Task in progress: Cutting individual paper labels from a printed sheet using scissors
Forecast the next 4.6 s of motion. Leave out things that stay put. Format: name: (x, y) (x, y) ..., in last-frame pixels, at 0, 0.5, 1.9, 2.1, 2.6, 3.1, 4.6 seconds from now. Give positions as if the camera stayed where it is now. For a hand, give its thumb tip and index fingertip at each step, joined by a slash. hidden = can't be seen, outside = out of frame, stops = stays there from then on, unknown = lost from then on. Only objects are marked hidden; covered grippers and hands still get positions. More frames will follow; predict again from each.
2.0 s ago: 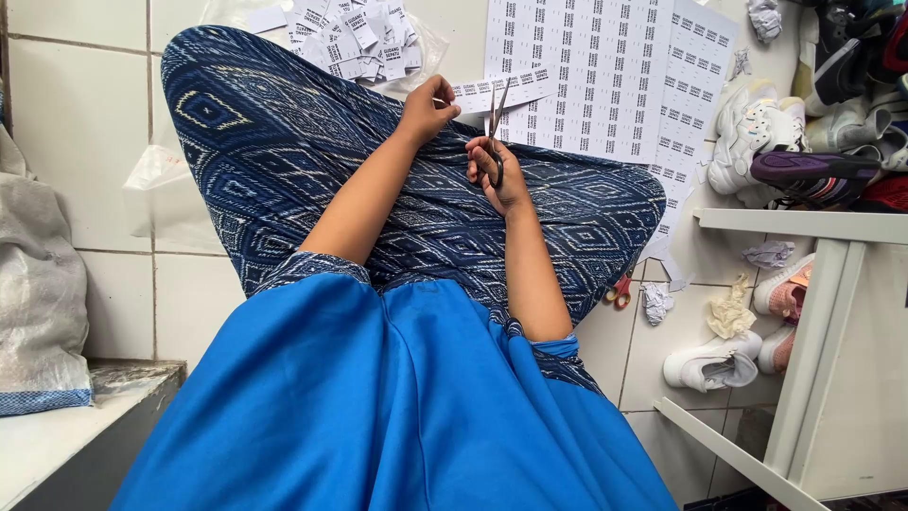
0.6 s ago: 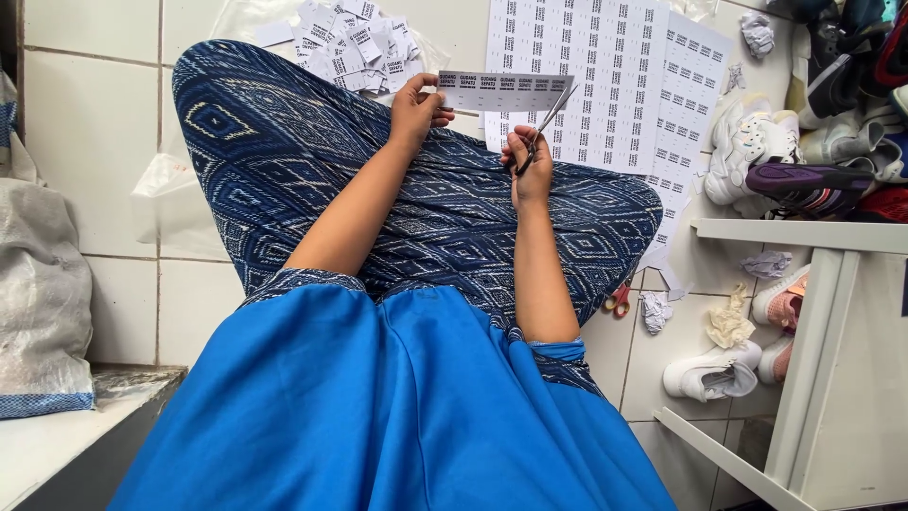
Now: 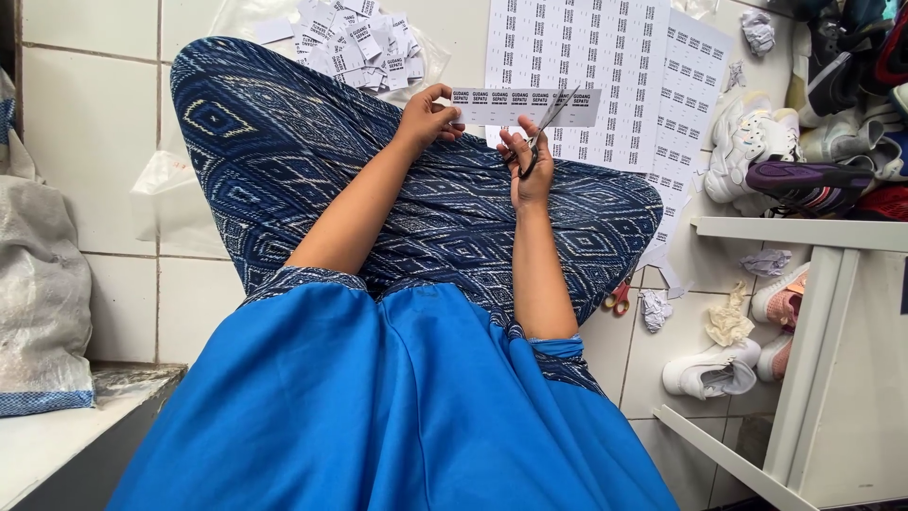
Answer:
black-handled scissors: (541, 133) (526, 130) (483, 150) (480, 153) (484, 149) (483, 144) (484, 141)
strip of printed paper labels: (522, 108) (501, 98) (479, 71) (480, 69) (494, 91) (499, 102) (502, 102)
left hand: (460, 110)/(455, 100) (452, 105)/(448, 92) (448, 93)/(445, 65) (449, 92)/(446, 63) (460, 101)/(458, 77) (469, 111)/(466, 87) (471, 116)/(467, 92)
right hand: (516, 134)/(521, 119) (497, 140)/(507, 124) (461, 174)/(475, 165) (459, 171)/(471, 170) (466, 157)/(471, 156) (467, 154)/(469, 152) (470, 151)/(467, 149)

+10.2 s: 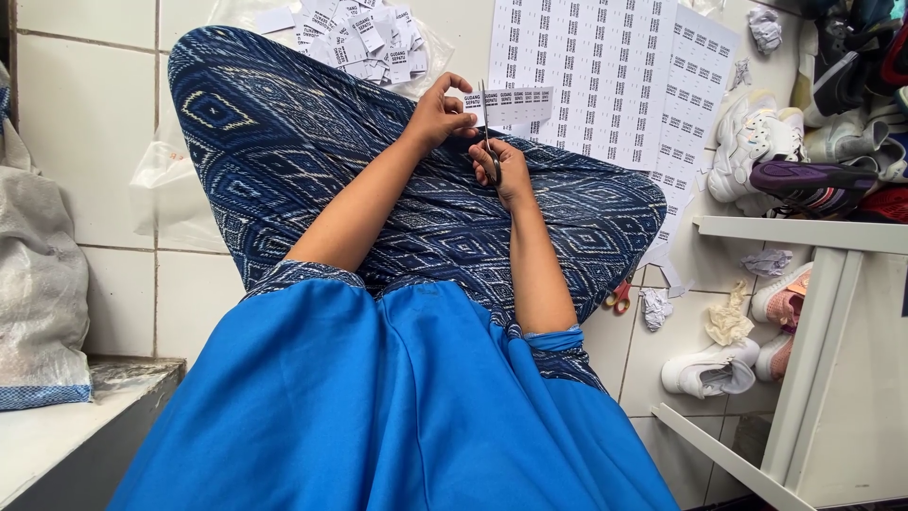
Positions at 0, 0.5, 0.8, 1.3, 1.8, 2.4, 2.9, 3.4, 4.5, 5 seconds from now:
black-handled scissors: (487, 139) (487, 139) (487, 138) (489, 138) (492, 134) (498, 134) (498, 136) (495, 137) (487, 140) (508, 129)
small cut paper label: hidden hidden hidden (475, 108) (412, 49) hidden hidden hidden hidden hidden
left hand: (477, 119)/(469, 94) (478, 119)/(469, 95) (478, 119)/(469, 95) (479, 118)/(469, 94) (424, 66)/(402, 42) (464, 126)/(469, 111) (467, 161)/(474, 146) (466, 164)/(479, 144) (471, 163)/(482, 136) (469, 143)/(473, 121)
right hand: (469, 147)/(475, 153) (469, 147)/(475, 154) (469, 146)/(476, 154) (469, 146)/(477, 154) (469, 149)/(475, 148) (482, 146)/(479, 145) (482, 144)/(479, 144) (475, 147)/(477, 147) (459, 150)/(465, 151) (480, 127)/(487, 133)

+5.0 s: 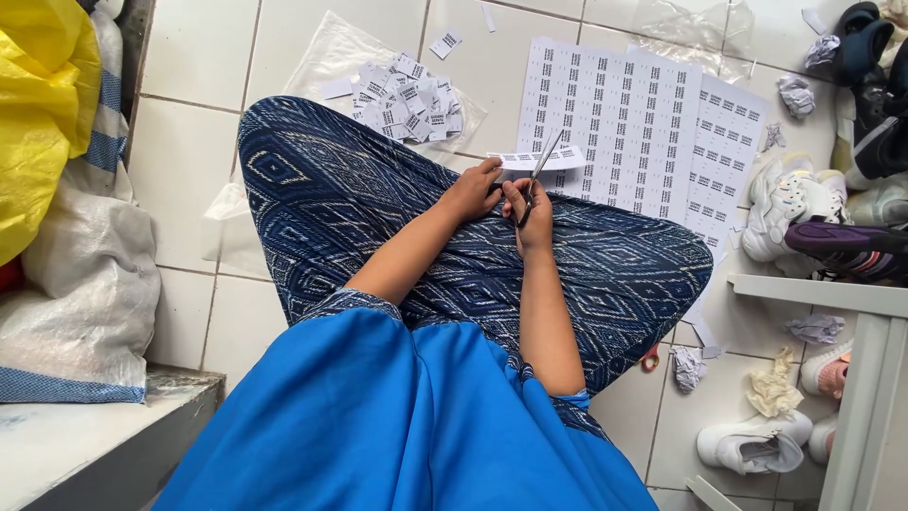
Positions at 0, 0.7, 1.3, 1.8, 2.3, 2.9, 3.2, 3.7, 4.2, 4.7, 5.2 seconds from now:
black-handled scissors: (531, 182) (538, 187) (527, 191) (509, 196) (503, 196) stops
strip of printed paper labels: (538, 160) (513, 173) (517, 164) (508, 138) (503, 134) (518, 136) (510, 131) (509, 131) (516, 147) stops
left hand: (498, 193)/(503, 174) (477, 164)/(474, 138) (477, 145)/(473, 140) (473, 147)/(471, 122) (478, 145)/(472, 124) (472, 145)/(471, 127) (471, 143)/(469, 123) (477, 144)/(470, 123) (486, 155)/(482, 130) (485, 159)/(477, 135) (483, 158)/(474, 134)
right hand: (505, 179)/(512, 185) (509, 189)/(516, 193) (499, 196)/(507, 197) (486, 211)/(491, 207) (483, 213)/(486, 209) (481, 213)/(485, 211) (479, 216)/(483, 213) (480, 209)/(483, 211) stops

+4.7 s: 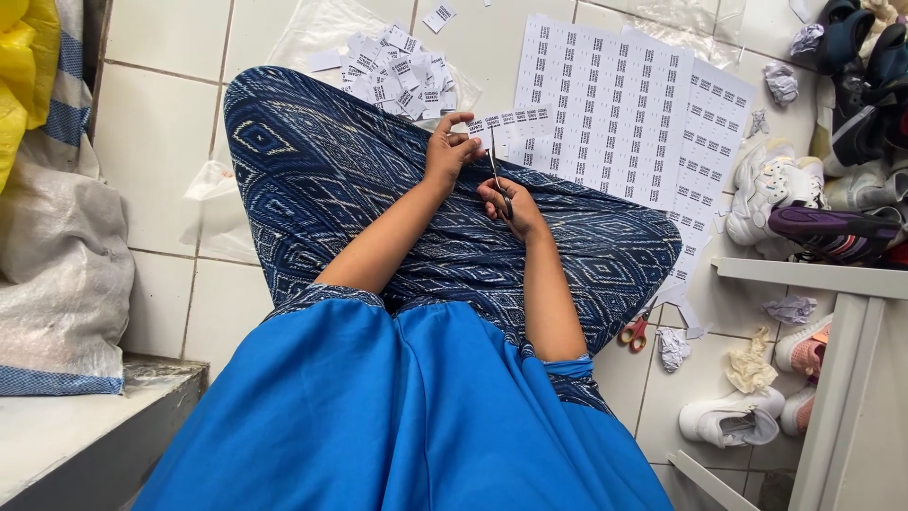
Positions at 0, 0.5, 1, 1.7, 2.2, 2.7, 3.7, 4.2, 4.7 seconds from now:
black-handled scissors: (497, 177) (495, 178) (520, 168) (518, 169) (494, 181) (500, 176) stops
strip of printed paper labels: (511, 126) (506, 125) (500, 108) (499, 110) (501, 107) (521, 138) stops
left hand: (478, 141)/(471, 116) (476, 139)/(467, 115) (465, 128)/(452, 107) (468, 130)/(456, 107) (468, 128)/(456, 104) (487, 146)/(481, 117) stops
right hand: (479, 187)/(481, 187) (477, 188)/(479, 189) (504, 179)/(496, 173) (501, 182)/(496, 167) (482, 192)/(479, 190) (488, 182)/(482, 179) stops

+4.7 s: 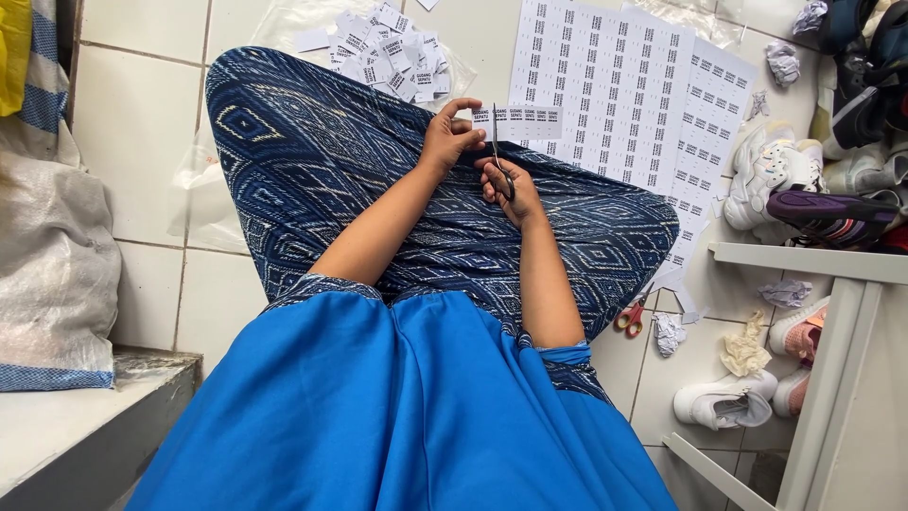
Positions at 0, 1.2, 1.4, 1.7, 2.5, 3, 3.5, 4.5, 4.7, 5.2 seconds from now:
small cut paper label: hidden hidden hidden hidden hidden (484, 126) (407, 76) hidden hidden hidden
left hand: (483, 132)/(477, 103) (484, 132)/(476, 105) (484, 132)/(476, 104) (486, 134)/(479, 107) (486, 135)/(479, 108) (484, 134)/(479, 107) (443, 98)/(391, 66) (481, 169)/(483, 157) stops

